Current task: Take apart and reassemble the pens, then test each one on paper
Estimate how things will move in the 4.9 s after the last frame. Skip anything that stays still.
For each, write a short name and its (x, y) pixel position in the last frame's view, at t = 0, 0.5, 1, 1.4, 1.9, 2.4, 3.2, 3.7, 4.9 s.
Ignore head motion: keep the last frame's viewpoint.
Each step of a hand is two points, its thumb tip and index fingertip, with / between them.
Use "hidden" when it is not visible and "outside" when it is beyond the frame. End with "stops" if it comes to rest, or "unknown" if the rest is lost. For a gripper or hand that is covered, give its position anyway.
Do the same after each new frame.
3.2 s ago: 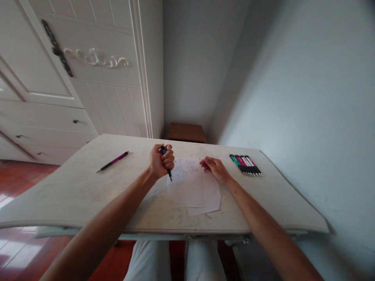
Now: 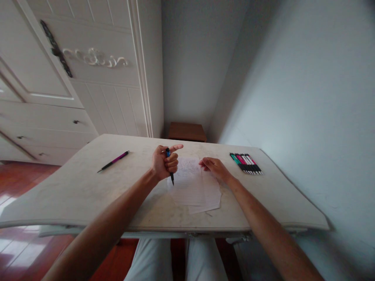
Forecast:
blue pen with black grip: (170, 165) (178, 161) (188, 162) (213, 167) (210, 165) (209, 166) (210, 165) (217, 159) (217, 158)
left hand: (169, 147)/(180, 146) (175, 147)/(179, 145) (188, 151)/(186, 151) (188, 157)/(191, 158) (180, 161)/(180, 159) (183, 163)/(180, 157) stops
right hand: (203, 159)/(199, 165) (201, 161)/(197, 166) (189, 174)/(188, 173) (196, 168)/(196, 165) (199, 168)/(199, 168) (200, 168)/(199, 170) (200, 169)/(201, 172) (207, 160)/(207, 162) (227, 143)/(211, 154)

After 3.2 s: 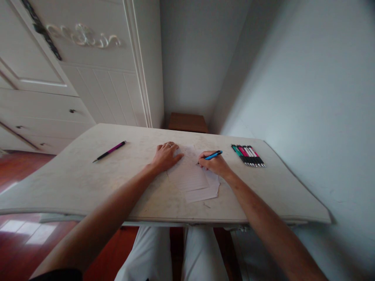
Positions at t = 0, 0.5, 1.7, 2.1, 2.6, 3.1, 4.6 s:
blue pen with black grip: (210, 157) (217, 150) (217, 150) (219, 149) (218, 149) (219, 148) (207, 156)
right hand: (200, 161)/(200, 163) (207, 152)/(206, 153) (229, 134)/(211, 145) (233, 134)/(217, 145) (232, 134)/(216, 144) (235, 133)/(217, 142) (197, 158)/(197, 160)

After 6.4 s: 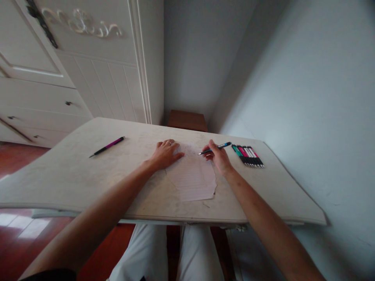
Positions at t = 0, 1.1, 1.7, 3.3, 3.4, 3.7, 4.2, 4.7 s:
blue pen with black grip: (215, 149) (221, 147) (221, 146) hidden (266, 152) (261, 155) stops
right hand: (210, 140)/(205, 150) (236, 133)/(216, 143) (226, 132)/(215, 139) unknown

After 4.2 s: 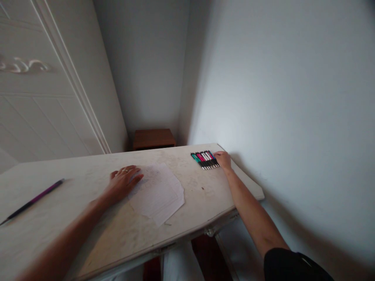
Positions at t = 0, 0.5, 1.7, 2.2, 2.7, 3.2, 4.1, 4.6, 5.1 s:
purple pen: (33, 201) (33, 201) (33, 201) (33, 201) (33, 201) (26, 206) (115, 169) (133, 166) (144, 167)
left hand: (139, 175)/(140, 171) (139, 175)/(141, 171) (139, 175)/(140, 171) (140, 175)/(140, 171) (135, 172)/(135, 166) (49, 196)/(49, 193) (118, 169)/(117, 166) (136, 166)/(132, 163) (146, 171)/(143, 169)
right hand: (215, 155)/(213, 155) (213, 154)/(213, 156) (214, 153)/(214, 157) (215, 153)/(215, 157) (206, 152)/(206, 154) (191, 161)/(195, 167) (162, 188)/(169, 195) (151, 164)/(151, 178) (161, 158)/(165, 169)

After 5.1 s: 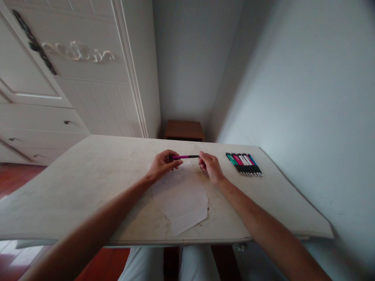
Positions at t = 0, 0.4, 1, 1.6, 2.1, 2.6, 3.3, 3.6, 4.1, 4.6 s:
left hand: (183, 162)/(179, 158) (181, 163)/(179, 165) (180, 163)/(178, 170) (175, 156)/(172, 163) (173, 155)/(172, 160) (172, 154)/(170, 160) (173, 155)/(173, 157) (174, 156)/(174, 155) (175, 157)/(176, 155) (177, 158)/(179, 156)
right hand: (199, 152)/(200, 163) (200, 154)/(202, 166) (200, 155)/(200, 166) (201, 154)/(199, 159) (202, 153)/(199, 159) (201, 156)/(202, 155) (207, 160)/(202, 157) (206, 153)/(204, 153) (199, 160)/(196, 162) (196, 163)/(195, 169)

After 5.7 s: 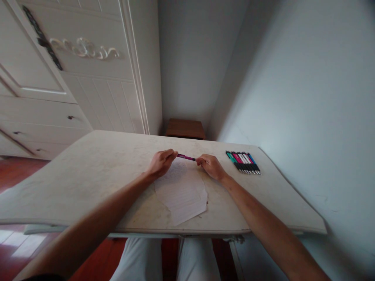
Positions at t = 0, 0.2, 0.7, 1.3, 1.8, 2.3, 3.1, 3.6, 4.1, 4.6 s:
purple pen: (185, 157) (186, 158) (188, 154) (188, 154) (189, 155) (189, 155) (189, 155) (188, 154) (185, 154) (177, 153)
left hand: (176, 154)/(172, 162) (177, 151)/(169, 163) (178, 153)/(178, 150) (179, 153)/(176, 152) (177, 153)/(175, 162) (181, 157)/(178, 152) (178, 154)/(176, 159) (181, 157)/(178, 154) (177, 153)/(175, 160) (172, 151)/(176, 149)
right hand: (197, 158)/(198, 167) (197, 158)/(197, 166) (199, 156)/(199, 164) (196, 158)/(198, 160) (197, 159)/(198, 157) (198, 157)/(199, 156) (198, 157)/(199, 156) (199, 156)/(200, 157) (200, 156)/(200, 154) (205, 156)/(205, 156)

